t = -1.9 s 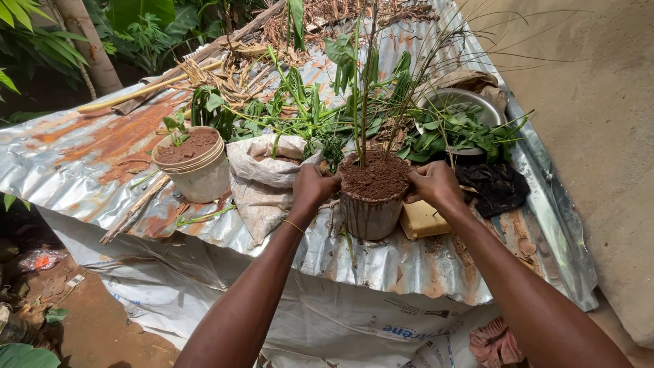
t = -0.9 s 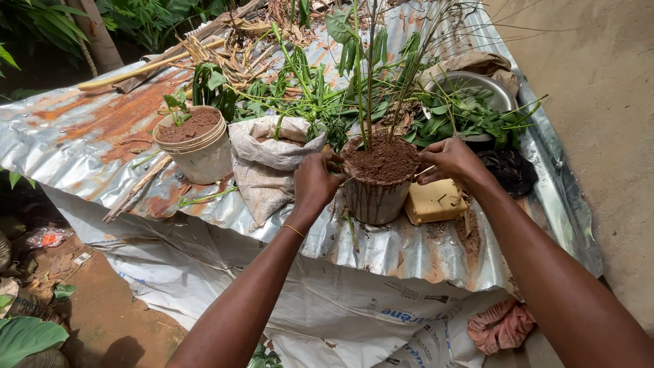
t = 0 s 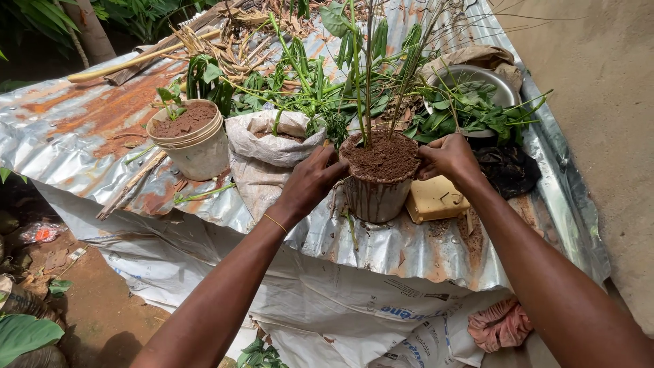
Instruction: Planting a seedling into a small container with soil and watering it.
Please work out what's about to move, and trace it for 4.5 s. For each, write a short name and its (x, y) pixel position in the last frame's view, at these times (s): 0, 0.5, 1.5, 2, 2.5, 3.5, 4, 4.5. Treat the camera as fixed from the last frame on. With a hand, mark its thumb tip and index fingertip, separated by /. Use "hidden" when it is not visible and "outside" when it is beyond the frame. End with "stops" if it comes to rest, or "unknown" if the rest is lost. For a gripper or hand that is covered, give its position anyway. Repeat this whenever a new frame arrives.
thin green stem cutting: (352, 226) (352, 226) (352, 226) (352, 226) (334, 223) (313, 218) (265, 192) (257, 198)
left hand: (347, 173)/(345, 166) (348, 173)/(343, 168) (316, 170)/(324, 161) (327, 216)/(321, 211) (345, 238)/(325, 244) (296, 240)/(286, 247) (253, 228)/(246, 237) (256, 241)/(256, 242)
right hand: (421, 151)/(421, 155) (421, 153)/(422, 159) (421, 164)/(417, 164) (415, 180)/(412, 162) (413, 182)/(407, 167) (423, 185)/(420, 171) (418, 182)/(415, 168) (413, 190)/(407, 175)

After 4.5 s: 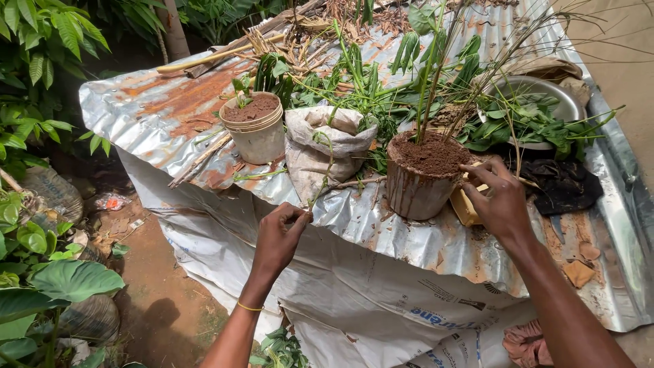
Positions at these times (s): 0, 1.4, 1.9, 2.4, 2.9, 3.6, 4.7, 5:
thin green stem cutting: (327, 172) outside outside outside outside outside outside outside
left hand: (308, 214)/(307, 216) outside outside outside outside outside outside outside
right hand: (465, 187)/(461, 171) outside outside outside outside outside outside outside

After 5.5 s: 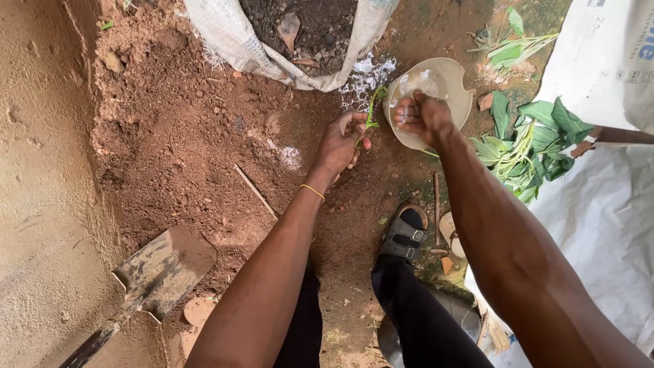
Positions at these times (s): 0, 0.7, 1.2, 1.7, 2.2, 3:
thin green stem cutting: (369, 118) (361, 137) (357, 152) (462, 344) hidden hidden
left hand: (361, 125)/(369, 124) (367, 128)/(371, 132) (358, 144)/(357, 135) (537, 325)/(564, 305) unknown
right hand: (414, 97)/(407, 102) (421, 123)/(419, 123) (390, 133)/(369, 135) unknown

